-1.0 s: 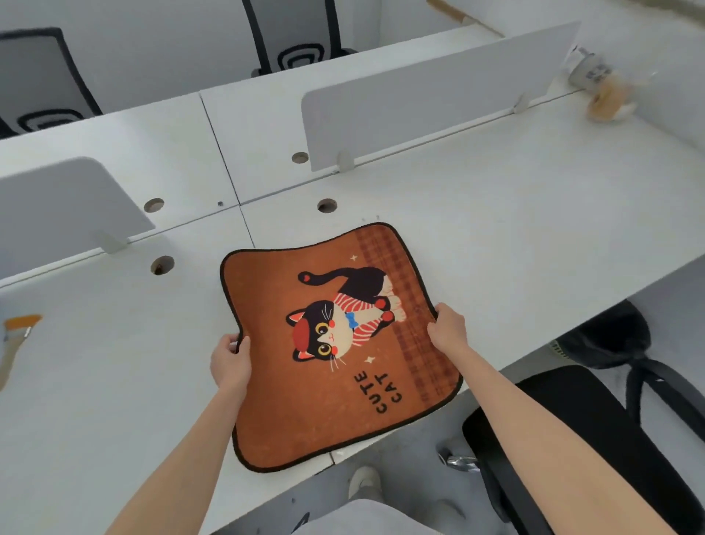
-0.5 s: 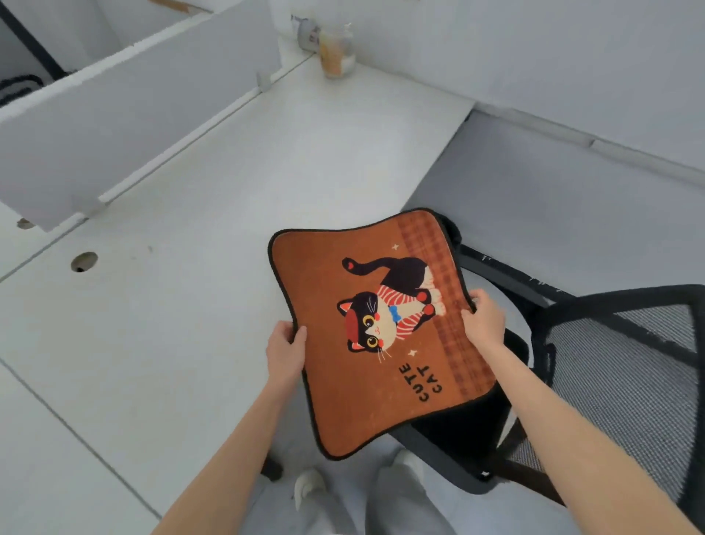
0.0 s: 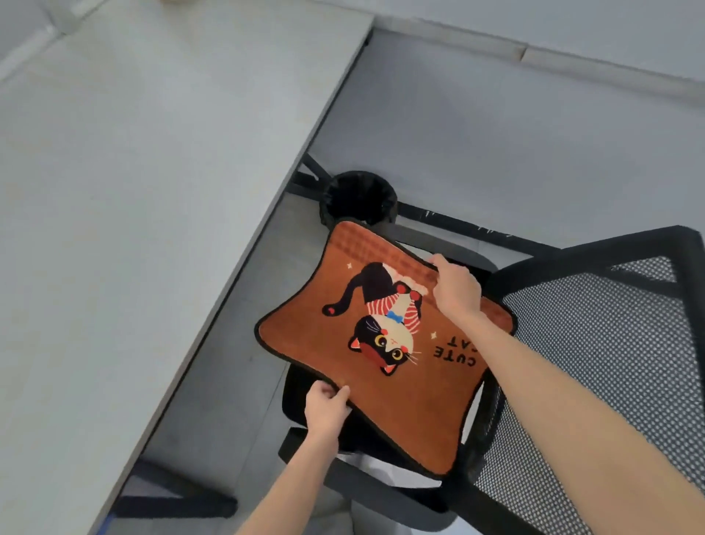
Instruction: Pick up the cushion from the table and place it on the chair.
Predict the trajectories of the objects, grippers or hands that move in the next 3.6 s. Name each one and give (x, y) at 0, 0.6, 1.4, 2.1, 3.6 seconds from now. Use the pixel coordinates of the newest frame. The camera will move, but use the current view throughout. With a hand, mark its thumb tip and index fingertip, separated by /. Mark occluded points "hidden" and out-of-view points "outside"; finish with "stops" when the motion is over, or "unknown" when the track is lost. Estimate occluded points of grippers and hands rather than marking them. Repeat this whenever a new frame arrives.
orange cat-print seat cushion: (388, 336) (376, 348) (379, 348) (377, 343) (382, 354)
left hand: (343, 389)/(340, 392) (322, 366)/(320, 361) (330, 323)/(331, 330) (372, 398)/(377, 403) (313, 378)/(299, 364)
right hand: (444, 275)/(430, 258) (413, 369)/(421, 353) (443, 368)/(445, 359) (403, 316)/(398, 293) (429, 414)/(455, 405)

